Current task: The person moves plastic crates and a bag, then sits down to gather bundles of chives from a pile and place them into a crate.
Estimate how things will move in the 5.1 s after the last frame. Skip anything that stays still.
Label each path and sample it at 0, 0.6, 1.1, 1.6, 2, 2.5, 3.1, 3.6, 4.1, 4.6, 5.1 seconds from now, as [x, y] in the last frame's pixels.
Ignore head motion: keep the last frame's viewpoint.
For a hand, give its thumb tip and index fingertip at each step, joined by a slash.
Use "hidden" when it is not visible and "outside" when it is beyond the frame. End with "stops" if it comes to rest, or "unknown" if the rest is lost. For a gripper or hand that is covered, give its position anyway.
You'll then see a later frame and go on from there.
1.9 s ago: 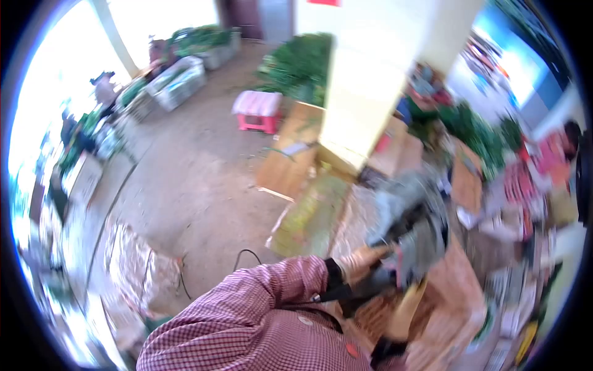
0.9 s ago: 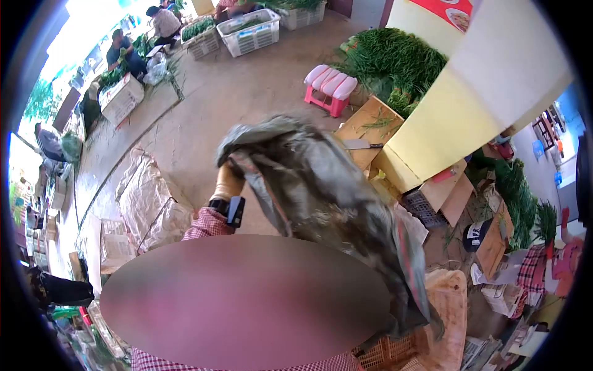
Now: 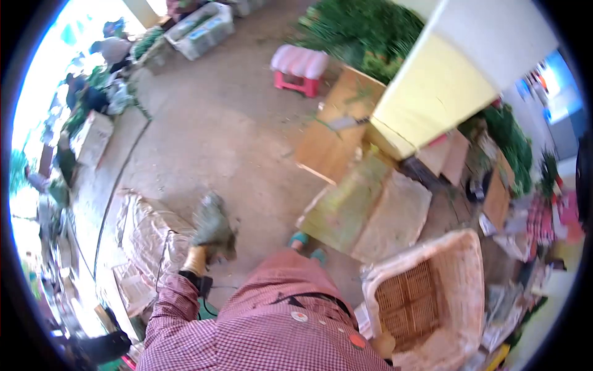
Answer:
grey plastic sheet: [213, 225] [179, 132] outside [213, 62] [213, 62] [213, 62] hidden hidden hidden hidden hidden
stained empty plastic crate with metal handles: [417, 301] [421, 269] [418, 297] [426, 305] [426, 308] [432, 317] [434, 338] [380, 347] [361, 348] [351, 333] [366, 324]
left hand: [206, 240]/[212, 237] [149, 96]/[145, 90] [252, 119]/[258, 117] [374, 247]/[373, 236] [374, 256]/[375, 251] [386, 251]/[387, 250] [440, 261]/[442, 259] [410, 272]/[408, 271] [400, 309]/[399, 305] [387, 303]/[385, 299] [372, 285]/[364, 284]
right hand: [377, 340]/[381, 334] [361, 297]/[366, 294] [369, 327]/[375, 319] [368, 320]/[369, 315] [382, 341]/[389, 333] [449, 363]/[448, 365] outside outside outside outside [365, 325]/[368, 322]

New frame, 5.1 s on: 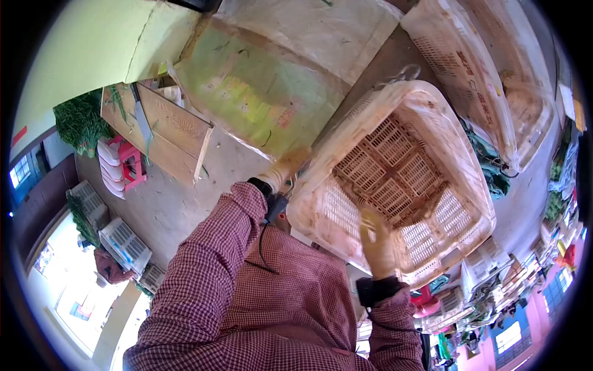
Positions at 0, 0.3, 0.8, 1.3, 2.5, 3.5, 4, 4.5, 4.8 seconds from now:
stained empty plastic crate with metal handles: [391, 178] [384, 179] [357, 182] [358, 169] [401, 198] [380, 205] [386, 208] stops
left hand: [311, 156]/[311, 160] [293, 154]/[292, 154] [285, 206]/[287, 192] [322, 167]/[322, 168] [273, 180]/[274, 179] [314, 180]/[316, 169] [298, 175]/[301, 171] [299, 178]/[303, 167] [295, 175]/[301, 167]
right hand: [362, 226]/[365, 212] [324, 220]/[328, 200] [295, 182]/[285, 180] [307, 171]/[300, 204] [343, 226]/[320, 247] [290, 229]/[279, 230] [298, 229]/[315, 229] [298, 237]/[317, 222] [300, 237]/[310, 227]

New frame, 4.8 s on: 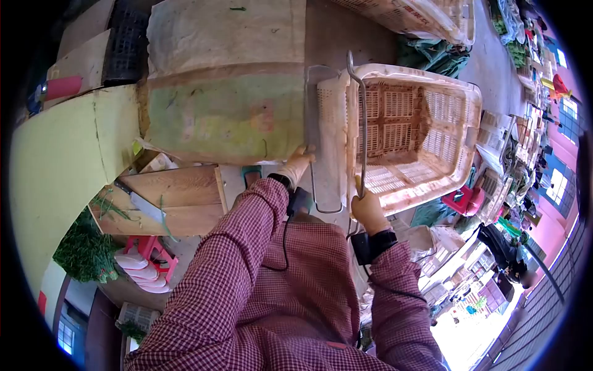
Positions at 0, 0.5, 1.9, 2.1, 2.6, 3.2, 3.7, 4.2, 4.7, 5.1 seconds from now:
stained empty plastic crate with metal handles: [398, 134] [399, 136] [404, 137] [409, 139] [410, 138] [410, 137] [401, 138] [390, 141] [396, 133] [394, 131]
left hand: [313, 155]/[312, 148] [314, 151]/[309, 150] [158, 148]/[147, 126] unknown
right hand: [355, 196]/[356, 184] [355, 198]/[357, 191] [352, 200]/[345, 188] [347, 200]/[338, 190] [351, 205]/[349, 198] [352, 202]/[348, 187] [312, 243]/[313, 233] [316, 193]/[337, 182] [318, 203]/[320, 184] [313, 195]/[324, 183]

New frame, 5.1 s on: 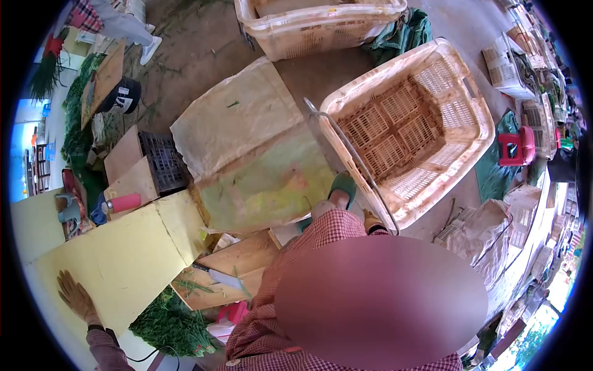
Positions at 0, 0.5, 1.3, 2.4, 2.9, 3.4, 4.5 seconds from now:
stained empty plastic crate with metal handles: [400, 132] [402, 131] [413, 121] [409, 131] [419, 128] [418, 135] [441, 107]
white plastic crate with pale liner: [320, 23] [320, 23] [320, 23] [320, 23] [320, 23] [320, 23] outside
left hand: [75, 282]/[63, 269] [75, 287]/[63, 273] [81, 287]/[70, 274] [364, 292]/[358, 273] [254, 283]/[248, 271] [210, 210]/[208, 198] outside/[228, 1]
right hand: [358, 223]/[366, 209] [354, 247]/[353, 244] [359, 180]/[368, 179] [413, 194]/[408, 199] [424, 180]/[422, 188] [416, 139]/[413, 136] outside

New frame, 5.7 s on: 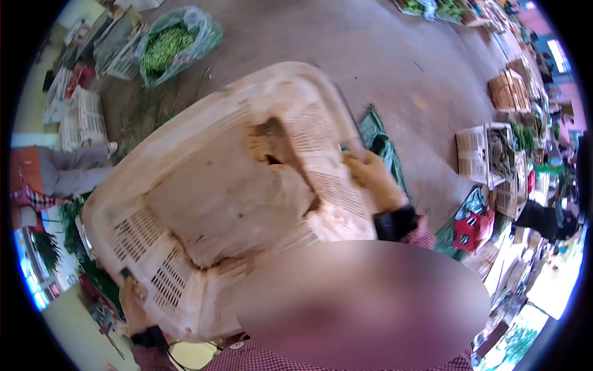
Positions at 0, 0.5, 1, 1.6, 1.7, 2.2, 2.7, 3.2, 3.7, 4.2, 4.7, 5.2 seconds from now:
white plastic crate with pale liner: [232, 199] [172, 278] [183, 276] [177, 280] [176, 281] [184, 286] [178, 283] [133, 346] [173, 285] [173, 285] [199, 286] [223, 350]
white and green printed sack: hidden [273, 182] [273, 182] [274, 182] [274, 182] [265, 172] [246, 200] [160, 279] [167, 279] [269, 354] stops
left hand: [128, 280]/[133, 282] [133, 370]/outside [130, 356]/[135, 360] [127, 355]/[132, 357] [127, 355]/[132, 359] [131, 363]/[136, 366] [128, 355]/[133, 361] [120, 356]/[129, 357] [129, 358]/[135, 359] [125, 358]/[129, 358] [106, 348]/[112, 349] outside/[110, 368]
right hand: [344, 159]/[342, 160] [230, 214]/[235, 210] [267, 208]/[268, 204] [286, 222]/[290, 220] [285, 222]/[289, 220] [309, 172]/[311, 172] [279, 196]/[260, 186] outside [216, 309]/[215, 305] [269, 261]/[272, 251] [320, 333]/[326, 323] outside

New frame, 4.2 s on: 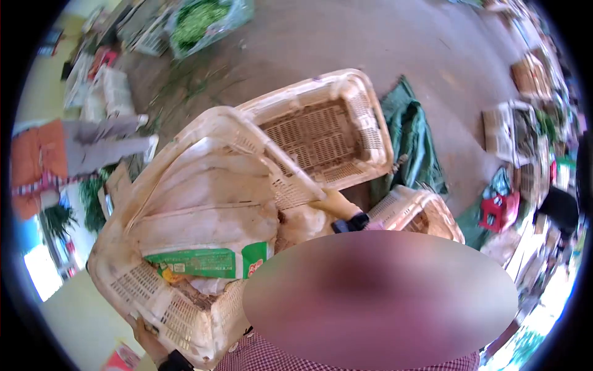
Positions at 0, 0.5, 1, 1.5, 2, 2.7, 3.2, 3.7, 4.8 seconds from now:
white plastic crate with pale liner: [204, 237] [252, 275] [260, 367] [237, 350] [274, 366] [293, 356] [300, 351] [301, 355] [356, 349]
left hand: [138, 319]/[142, 319] [117, 306]/[124, 307] [115, 337]/[117, 329] [91, 277]/[93, 273] outside outside [350, 365]/[354, 360] [356, 362]/[358, 358] [393, 332]/[390, 332]
right hand: [310, 206]/[312, 197] [359, 286]/[365, 276] outside/[329, 367] [254, 364]/[261, 363] [232, 357]/[236, 357] [225, 335]/[224, 331] [234, 333]/[233, 329] [238, 348]/[236, 344] [313, 368]/[314, 366]

